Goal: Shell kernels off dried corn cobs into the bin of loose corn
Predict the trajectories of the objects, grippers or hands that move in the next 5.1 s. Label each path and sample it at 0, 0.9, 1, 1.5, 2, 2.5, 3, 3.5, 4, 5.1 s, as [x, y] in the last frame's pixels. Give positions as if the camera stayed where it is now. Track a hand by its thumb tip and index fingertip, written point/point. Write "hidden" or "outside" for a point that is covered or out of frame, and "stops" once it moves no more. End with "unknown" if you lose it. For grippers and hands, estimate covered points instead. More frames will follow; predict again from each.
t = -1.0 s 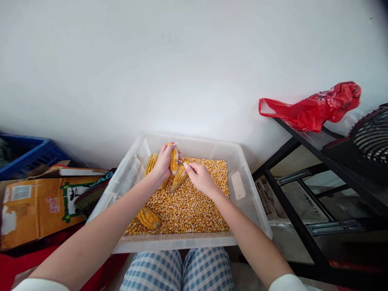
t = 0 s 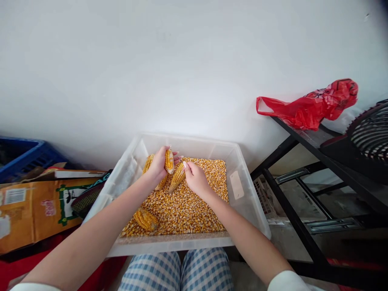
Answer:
partly shelled yellow corn cob: [170, 161] [178, 166] [177, 166] [178, 161] [166, 157] [166, 157] [166, 157] [168, 160] stops
small green-handled metal pick: [180, 167] [183, 168] [182, 169] [185, 165] [186, 172] [188, 172] [187, 173] [178, 169] [184, 173] [183, 172]
left hand: [172, 147]/[174, 150] [180, 152]/[185, 156] [180, 154]/[184, 158] [176, 145]/[181, 149] [160, 143]/[170, 144] [161, 142]/[170, 144] [162, 140]/[171, 143] [162, 142]/[167, 150] [168, 144]/[173, 150] [167, 146]/[171, 150]
right hand: [184, 164]/[183, 172] [182, 174]/[183, 173] [182, 176]/[183, 176] [181, 169]/[183, 176] [181, 170]/[181, 177] [181, 171]/[182, 180] stops

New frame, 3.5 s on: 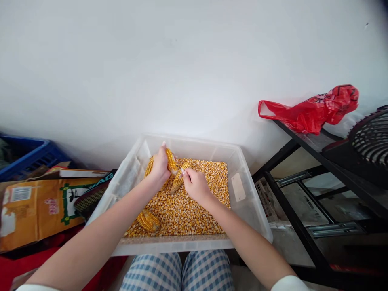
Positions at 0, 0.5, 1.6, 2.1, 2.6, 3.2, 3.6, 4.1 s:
small green-handled metal pick: [181, 171] [187, 174] [186, 174] [184, 165] [188, 174] [186, 173] [182, 173] [181, 173]

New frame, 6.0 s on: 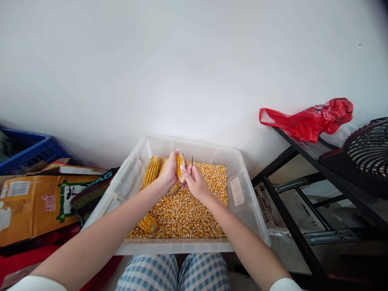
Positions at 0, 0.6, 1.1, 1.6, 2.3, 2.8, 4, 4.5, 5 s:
partly shelled yellow corn cob: [181, 167] [187, 171] [188, 171] [191, 174] [192, 175] [193, 177] [187, 171] [192, 172] [206, 168]
small green-handled metal pick: [192, 165] [197, 163] [198, 162] [202, 160] [205, 160] [204, 161] [202, 161] [191, 209] [191, 209]
left hand: [180, 151]/[185, 155] [189, 154]/[192, 157] [190, 155]/[193, 158] [193, 156]/[193, 161] [195, 158]/[196, 164] [190, 157]/[194, 162] [183, 152]/[188, 163] [192, 157]/[192, 158] [203, 183]/[207, 168]
right hand: [182, 171]/[185, 175] [186, 166]/[188, 169] [186, 168]/[193, 170] [192, 164]/[194, 169] [194, 162]/[193, 165] [194, 164]/[194, 169] [195, 163]/[189, 167] [199, 160]/[188, 164] [218, 158]/[203, 160]

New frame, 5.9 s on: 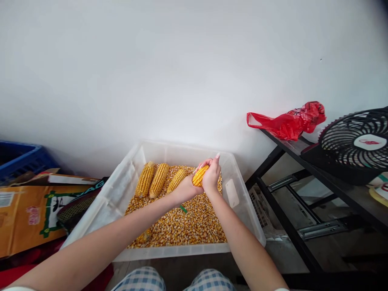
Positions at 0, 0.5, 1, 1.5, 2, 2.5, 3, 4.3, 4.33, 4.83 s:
partly shelled yellow corn cob: [201, 175] [191, 163] [190, 169] [201, 178] [200, 179] [201, 173] [197, 171] [192, 170] [192, 171] [186, 171]
left hand: [206, 190]/[206, 184] [195, 167]/[190, 162] [197, 175]/[198, 168] [199, 189]/[197, 181] [203, 192]/[204, 182] [204, 191]/[199, 188] [202, 179]/[195, 186] [191, 161]/[193, 173] [191, 161]/[194, 173] [186, 163]/[192, 169]
right hand: [221, 157]/[204, 167] [205, 154]/[197, 164] [209, 153]/[200, 157] [216, 158]/[209, 165] [218, 156]/[204, 165] [216, 156]/[204, 164] [209, 153]/[199, 159] [199, 157]/[199, 159] [200, 156]/[199, 158] [192, 162]/[190, 160]

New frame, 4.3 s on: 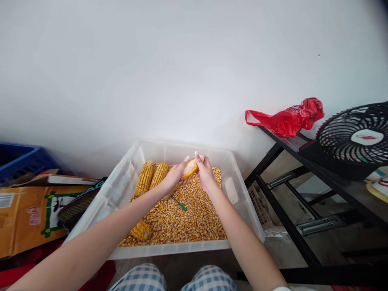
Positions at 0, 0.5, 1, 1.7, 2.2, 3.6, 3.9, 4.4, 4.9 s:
partly shelled yellow corn cob: [190, 169] [185, 170] [184, 168] [185, 171] [183, 168] [189, 175] [187, 176] [195, 172] [197, 175]
left hand: [190, 160]/[193, 171] [185, 161]/[191, 167] [183, 161]/[187, 172] [179, 160]/[187, 174] unknown
right hand: [199, 155]/[197, 157] [191, 160]/[188, 159] [196, 156]/[189, 153] [186, 163]/[188, 160] [189, 164]/[188, 155] [198, 159]/[192, 163] [197, 159]/[191, 164] [206, 155]/[201, 161] [205, 156]/[203, 164]

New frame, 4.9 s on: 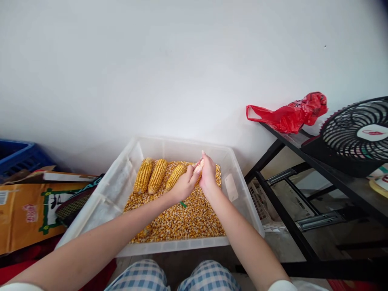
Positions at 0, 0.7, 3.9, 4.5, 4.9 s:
partly shelled yellow corn cob: [196, 171] [199, 170] [199, 173] [183, 159] [195, 165]
left hand: [200, 171]/[200, 173] [201, 172]/[202, 173] [199, 175]/[199, 181] [188, 158]/[189, 158] [200, 175]/[198, 168]
right hand: [205, 152]/[203, 160] [209, 154]/[206, 160] [207, 158]/[205, 162] [192, 163]/[191, 162] [210, 154]/[204, 155]

